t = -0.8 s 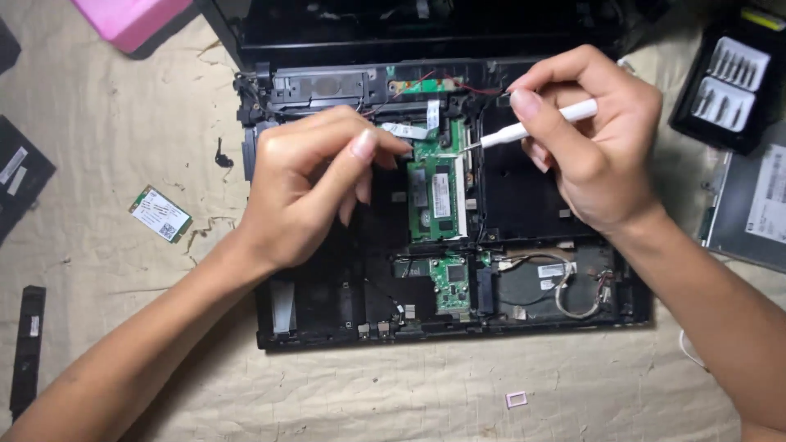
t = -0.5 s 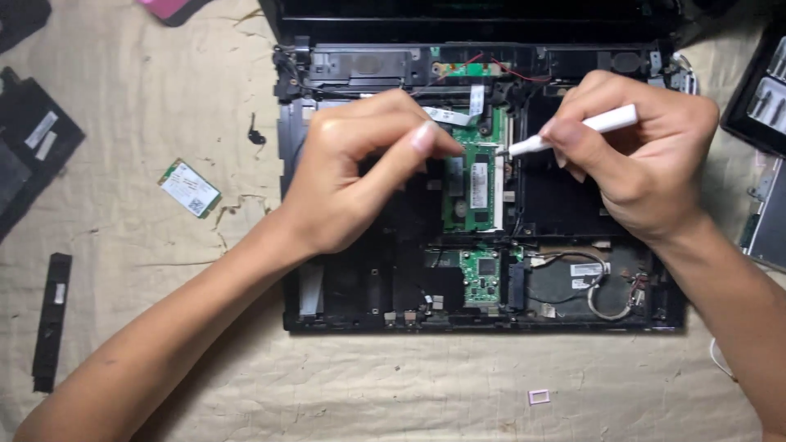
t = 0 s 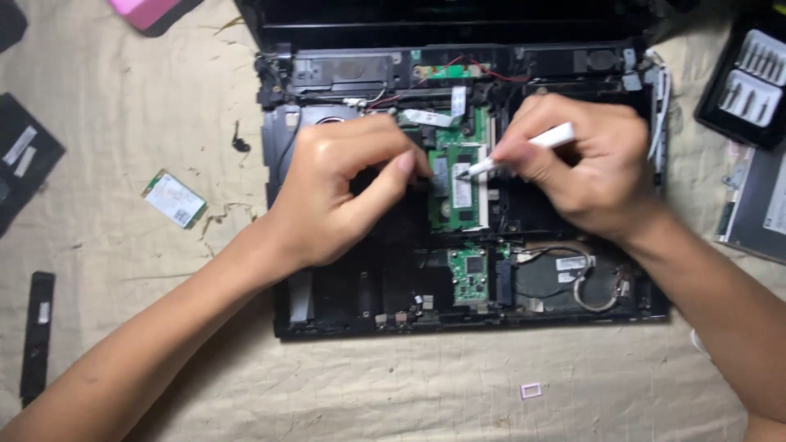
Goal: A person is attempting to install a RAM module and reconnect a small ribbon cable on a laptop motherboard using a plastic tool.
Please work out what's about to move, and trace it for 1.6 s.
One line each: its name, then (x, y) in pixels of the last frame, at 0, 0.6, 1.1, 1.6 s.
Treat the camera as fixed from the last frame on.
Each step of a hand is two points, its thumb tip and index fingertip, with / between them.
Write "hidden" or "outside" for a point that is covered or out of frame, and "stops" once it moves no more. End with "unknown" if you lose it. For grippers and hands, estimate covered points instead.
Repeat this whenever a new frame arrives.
left hand: (415, 157)/(425, 179) (459, 232)/(461, 204) (466, 237)/(451, 192) (461, 230)/(450, 196)
right hand: (501, 151)/(502, 158) (498, 163)/(499, 165) (493, 165)/(496, 167) (503, 139)/(499, 153)

